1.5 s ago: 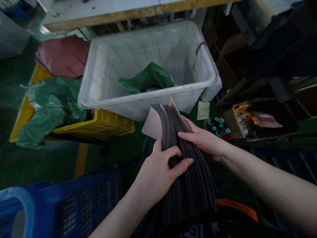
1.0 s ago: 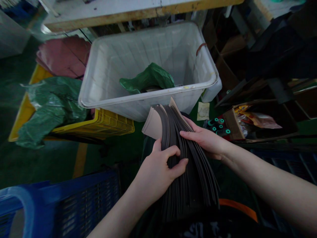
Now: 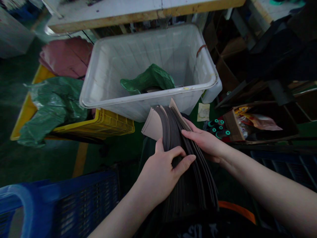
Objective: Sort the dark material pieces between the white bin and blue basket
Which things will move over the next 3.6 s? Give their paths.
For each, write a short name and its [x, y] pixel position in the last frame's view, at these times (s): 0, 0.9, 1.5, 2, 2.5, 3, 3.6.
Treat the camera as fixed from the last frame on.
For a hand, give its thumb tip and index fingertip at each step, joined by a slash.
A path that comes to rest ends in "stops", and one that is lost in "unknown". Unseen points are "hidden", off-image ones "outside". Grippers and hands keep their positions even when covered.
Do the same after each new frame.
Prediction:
thick stack of dark material pieces: [185, 162] [186, 161] [184, 163] [184, 167] [181, 169] [180, 164] [176, 173]
left hand: [191, 157]/[187, 160] [189, 163]/[184, 162] [180, 166]/[178, 165] [177, 167]/[175, 165] [167, 179]/[164, 177] [165, 177]/[163, 176] [171, 179]/[167, 175]
right hand: [183, 130]/[180, 117] [185, 131]/[181, 117] [192, 139]/[181, 126] [186, 142]/[176, 130] [194, 131]/[189, 134] [193, 126]/[190, 140] [176, 153]/[175, 121]

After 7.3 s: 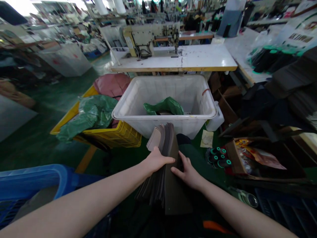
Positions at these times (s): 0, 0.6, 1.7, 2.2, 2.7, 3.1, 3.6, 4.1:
thick stack of dark material pieces: [166, 172] [149, 173] [193, 180] [187, 191] [180, 174] outside outside outside
left hand: [174, 160]/[162, 151] [133, 179]/[136, 166] [171, 190]/[180, 168] [141, 201]/[134, 173] [149, 201]/[139, 177] unknown
right hand: [172, 171]/[180, 152] [163, 152]/[156, 153] [222, 187]/[207, 157] [223, 187]/[216, 157] [207, 174]/[203, 157] [30, 178]/[39, 149] outside/[15, 227] outside/[42, 204]

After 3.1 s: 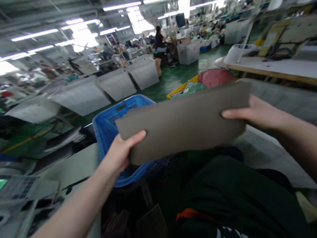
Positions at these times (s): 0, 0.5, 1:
thick stack of dark material pieces: [184, 124] [145, 148] [145, 152]
left hand: [146, 137]/[142, 128] [129, 153]/[134, 158] [141, 134]/[145, 132]
right hand: [223, 118]/[217, 105] [157, 127]/[161, 129] [158, 130]/[166, 128]

